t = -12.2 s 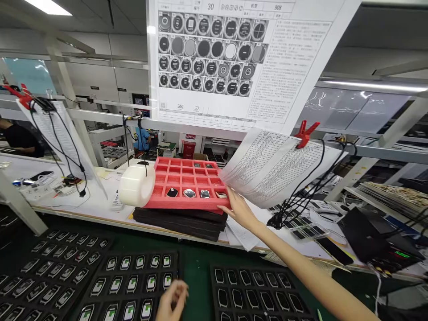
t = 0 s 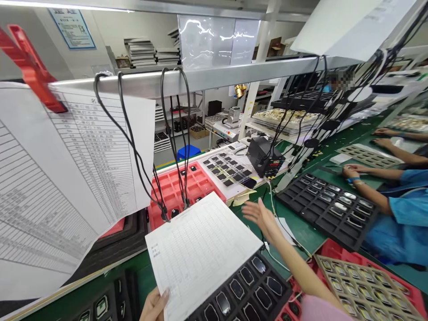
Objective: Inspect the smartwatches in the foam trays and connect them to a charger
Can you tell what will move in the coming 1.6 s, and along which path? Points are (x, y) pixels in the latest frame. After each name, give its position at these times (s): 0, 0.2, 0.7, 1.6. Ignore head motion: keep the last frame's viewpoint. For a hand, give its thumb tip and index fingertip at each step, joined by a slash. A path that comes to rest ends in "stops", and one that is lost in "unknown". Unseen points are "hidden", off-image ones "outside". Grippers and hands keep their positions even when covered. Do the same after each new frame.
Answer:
white paper form: hidden (225, 239) (239, 167) (239, 180)
right hand: (255, 199)/(240, 205) (260, 241)/(246, 235) (251, 155)/(248, 156) (199, 198)/(196, 203)

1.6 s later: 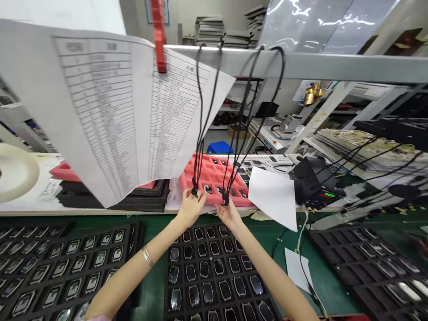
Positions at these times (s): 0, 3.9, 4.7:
red foam tray with a few watches: (215, 181) (206, 195) (206, 195)
right hand: (223, 195)/(217, 198) (266, 281)/(269, 277) (281, 273)/(279, 269)

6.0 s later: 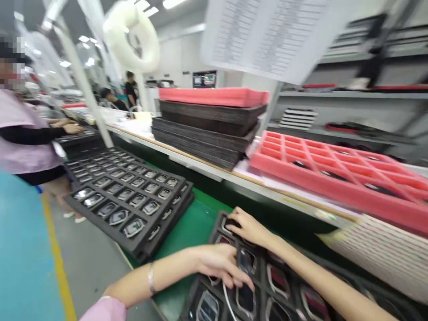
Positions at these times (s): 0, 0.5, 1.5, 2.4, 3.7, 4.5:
black watch charger with white cable: (246, 261) (248, 251) hidden hidden hidden hidden
silver-framed smartwatch: (231, 225) (229, 219) (239, 259) (240, 262) (227, 223) (227, 223)
silver-framed smartwatch: (243, 237) (243, 237) (243, 237) (243, 237) (246, 255) (239, 260)
left hand: (252, 278)/(251, 277) (243, 263)/(242, 268) (248, 264)/(244, 265) (248, 268)/(245, 265) (250, 279)/(249, 262) (249, 263)/(245, 263)
right hand: (228, 225)/(227, 223) (226, 219)/(223, 215) (244, 268)/(236, 245) (245, 271)/(238, 248) (246, 260)/(240, 235) (239, 271)/(236, 246)

